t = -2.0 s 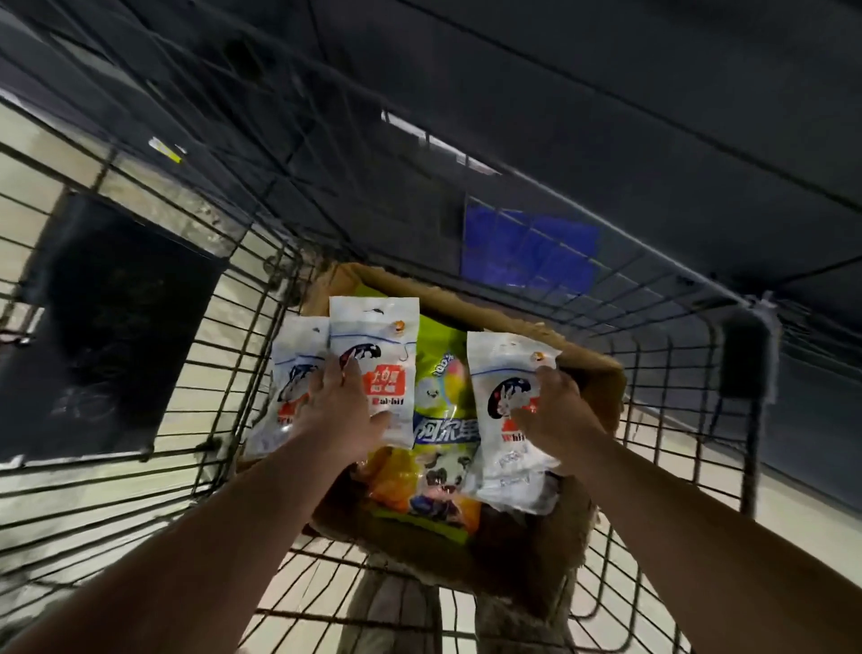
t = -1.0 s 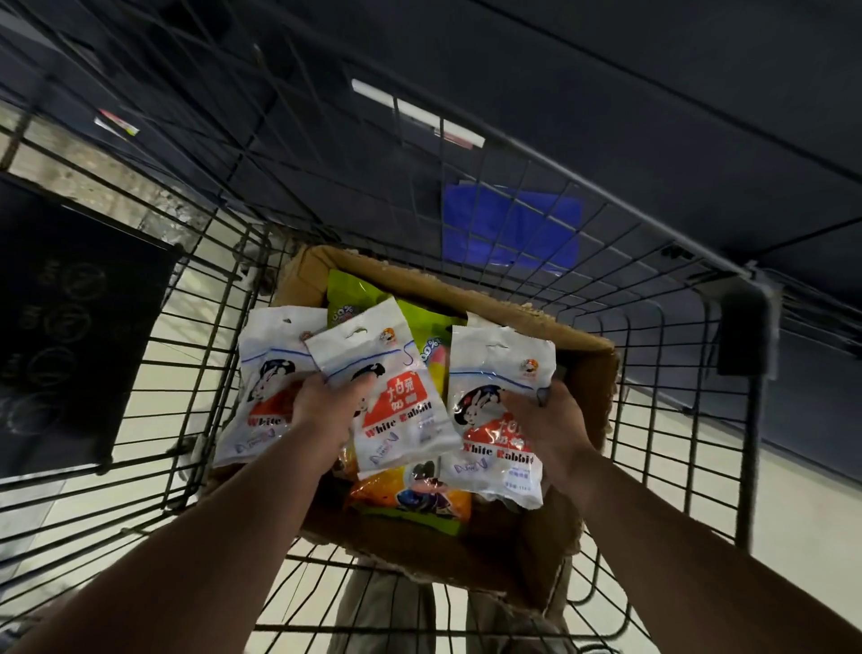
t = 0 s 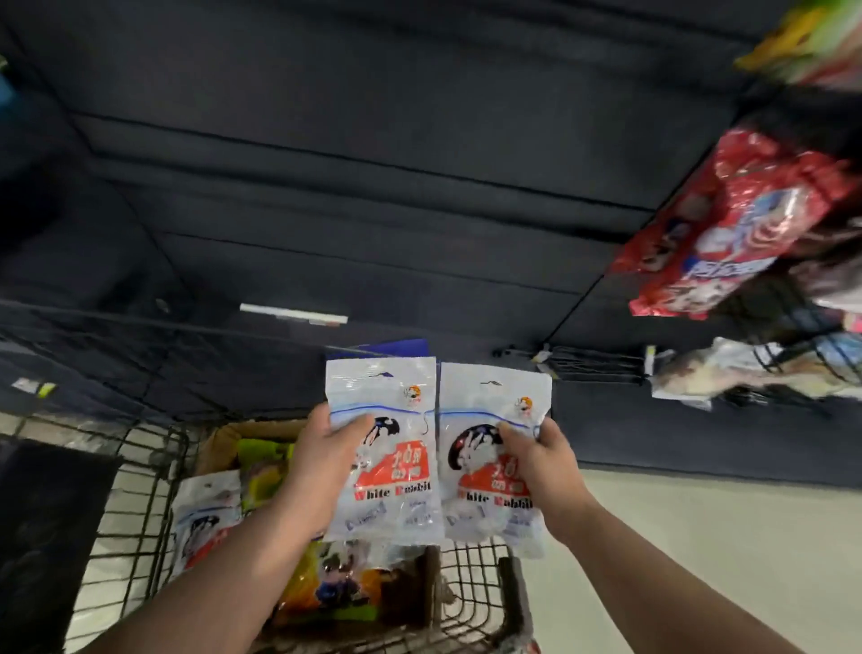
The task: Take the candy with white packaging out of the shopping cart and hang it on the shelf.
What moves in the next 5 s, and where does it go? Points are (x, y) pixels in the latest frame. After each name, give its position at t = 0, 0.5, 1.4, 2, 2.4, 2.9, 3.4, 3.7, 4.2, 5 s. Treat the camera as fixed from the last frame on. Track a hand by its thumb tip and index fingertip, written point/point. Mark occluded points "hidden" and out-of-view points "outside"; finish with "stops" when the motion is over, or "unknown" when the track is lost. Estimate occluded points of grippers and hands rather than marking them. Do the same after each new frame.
white White Rabbit candy bag: (493, 453) (809, 533) outside outside outside outside outside outside outside hidden
white White Rabbit candy bag: (384, 449) (609, 472) outside (847, 373) (797, 352) (780, 342) (778, 334) (779, 334) (787, 333) outside
left hand: (376, 414)/(371, 403) (667, 445)/(666, 435) outside outside outside outside/(860, 301) outside/(853, 295) outside/(855, 297) outside outside
right hand: (499, 425)/(505, 422) (834, 494)/(825, 494) outside outside outside outside outside outside outside outside

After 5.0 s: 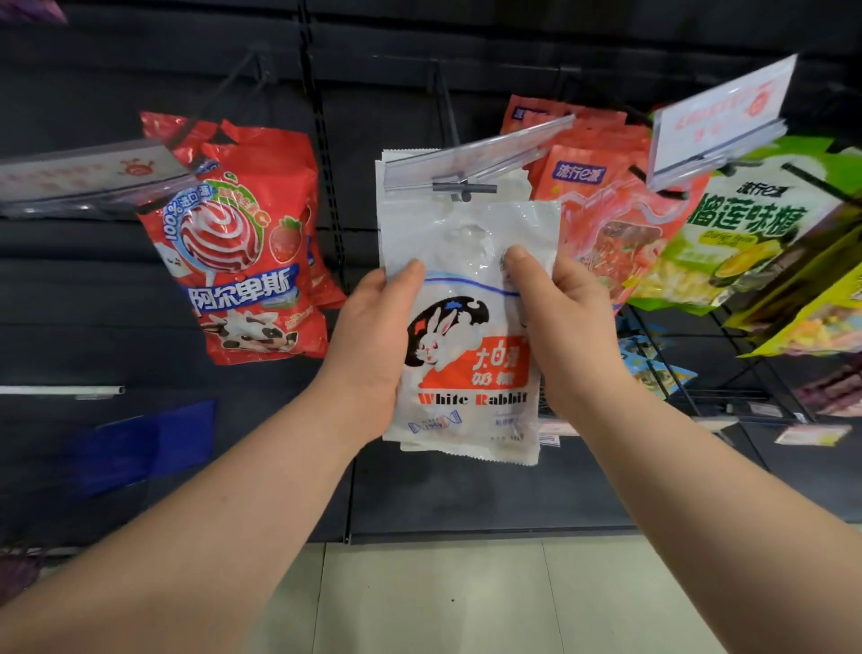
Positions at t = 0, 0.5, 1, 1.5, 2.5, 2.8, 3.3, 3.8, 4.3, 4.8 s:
white White Rabbit candy bag: (466, 330) (456, 305) (452, 283) (447, 260) stops
left hand: (419, 263)/(436, 264) (406, 225)/(424, 247) (403, 218)/(418, 248) (402, 204)/(415, 219) (366, 425)/(310, 315) outside unknown
right hand: (508, 249)/(497, 265) (490, 200)/(490, 247) (480, 193)/(493, 248) (476, 185)/(492, 223) (470, 424)/(478, 330) (285, 589)/(287, 434) outside outside outside outside

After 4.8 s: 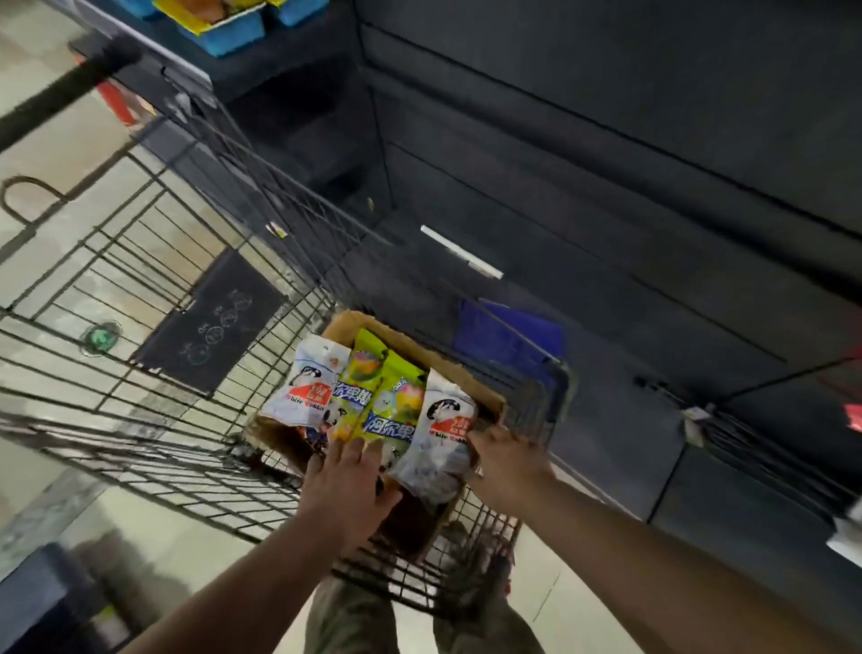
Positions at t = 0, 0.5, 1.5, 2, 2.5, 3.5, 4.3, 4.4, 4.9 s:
white White Rabbit candy bag: (438, 438) (438, 438) (425, 427) (409, 425) (419, 399) outside hidden hidden hidden
white White Rabbit candy bag: (307, 384) (307, 384) (318, 403) (322, 414) (334, 371) outside outside outside outside
left hand: (402, 481)/(380, 427) (341, 415)/(328, 378) (330, 395)/(318, 378) (308, 391)/(321, 401) (334, 343)/(344, 339) outside outside outside outside
right hand: (462, 472)/(471, 426) (427, 435)/(446, 410) (411, 429)/(464, 429) (420, 417)/(435, 415) (447, 391)/(452, 389) outside unknown

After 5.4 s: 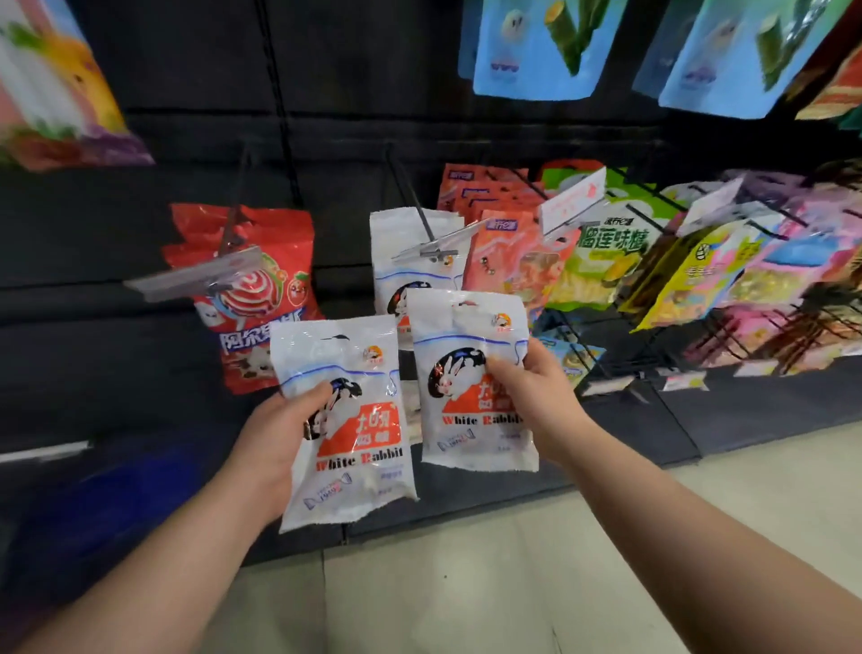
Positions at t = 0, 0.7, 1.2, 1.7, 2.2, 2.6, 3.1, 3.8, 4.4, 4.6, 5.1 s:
white White Rabbit candy bag: (473, 380) (446, 324) (438, 317) (421, 296) (430, 287) (419, 264) hidden hidden hidden hidden hidden
white White Rabbit candy bag: (345, 421) (344, 407) (345, 398) (341, 391) (373, 390) (431, 369) (436, 335) (430, 322) (428, 310) stops
left hand: (337, 385)/(350, 380) (336, 375)/(346, 370) (337, 367)/(347, 361) (335, 363)/(342, 356) (367, 365)/(371, 353) (423, 345)/(431, 335) (416, 308)/(423, 307) (412, 294)/(417, 295) (412, 290)/(413, 290) (406, 284)/(405, 278) (392, 258)/(398, 278)
right hand: (487, 357)/(483, 341) (459, 307)/(456, 293) (445, 300)/(443, 290) (428, 278)/(431, 273) (435, 283)/(455, 273) (457, 311)/(448, 318) (460, 280)/(454, 289) (457, 258)/(464, 284) (446, 249)/(451, 272) (449, 252)/(468, 278) (451, 249)/(471, 283)

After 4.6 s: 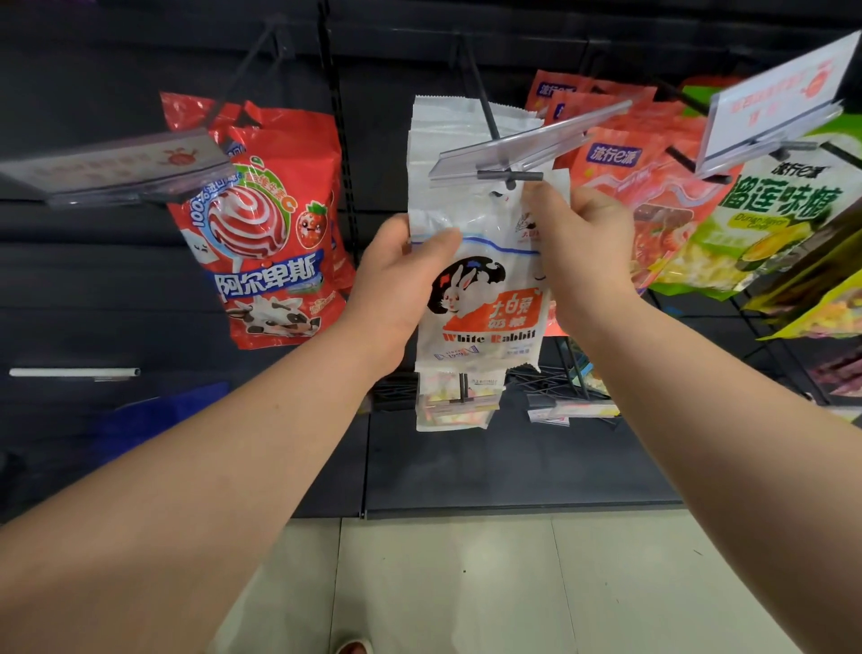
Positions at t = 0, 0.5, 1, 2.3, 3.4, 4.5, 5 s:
white White Rabbit candy bag: (485, 270) (487, 269) (483, 253) (464, 250) stops
left hand: (454, 229)/(454, 219) (438, 187)/(443, 217) (434, 205)/(441, 201) (438, 326)/(383, 248) unknown
right hand: (528, 183)/(553, 227) (531, 179)/(557, 235) (526, 163)/(543, 216) (540, 344)/(542, 267) outside outside outside

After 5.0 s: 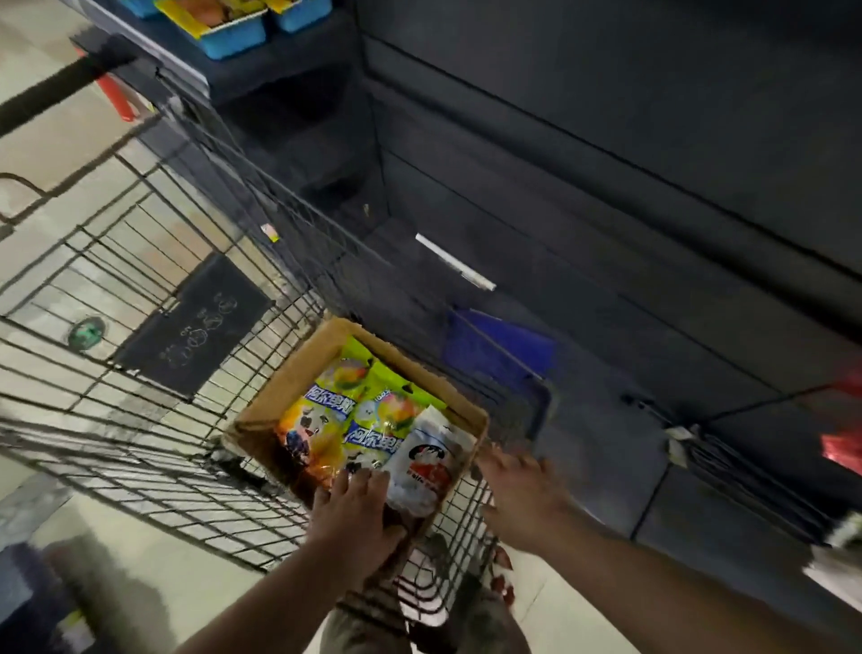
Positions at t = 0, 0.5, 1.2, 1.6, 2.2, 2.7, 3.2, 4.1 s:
white White Rabbit candy bag: (427, 465) (427, 465) (433, 457) (412, 460) (389, 433) (434, 444) (611, 576) outside
white White Rabbit candy bag: hidden hidden (411, 454) (381, 453) (331, 429) (341, 416) (507, 511) outside
left hand: (404, 518)/(386, 460) (394, 472)/(385, 444) (410, 470)/(401, 471) (399, 470)/(397, 461) (344, 437)/(359, 426) (349, 430)/(357, 407) (508, 540)/(520, 506) outside
right hand: (477, 502)/(473, 446) (415, 469)/(431, 441) (420, 465)/(427, 441) (411, 463)/(427, 434) (375, 427)/(393, 417) (415, 450)/(439, 438) (627, 639)/(660, 613) unknown

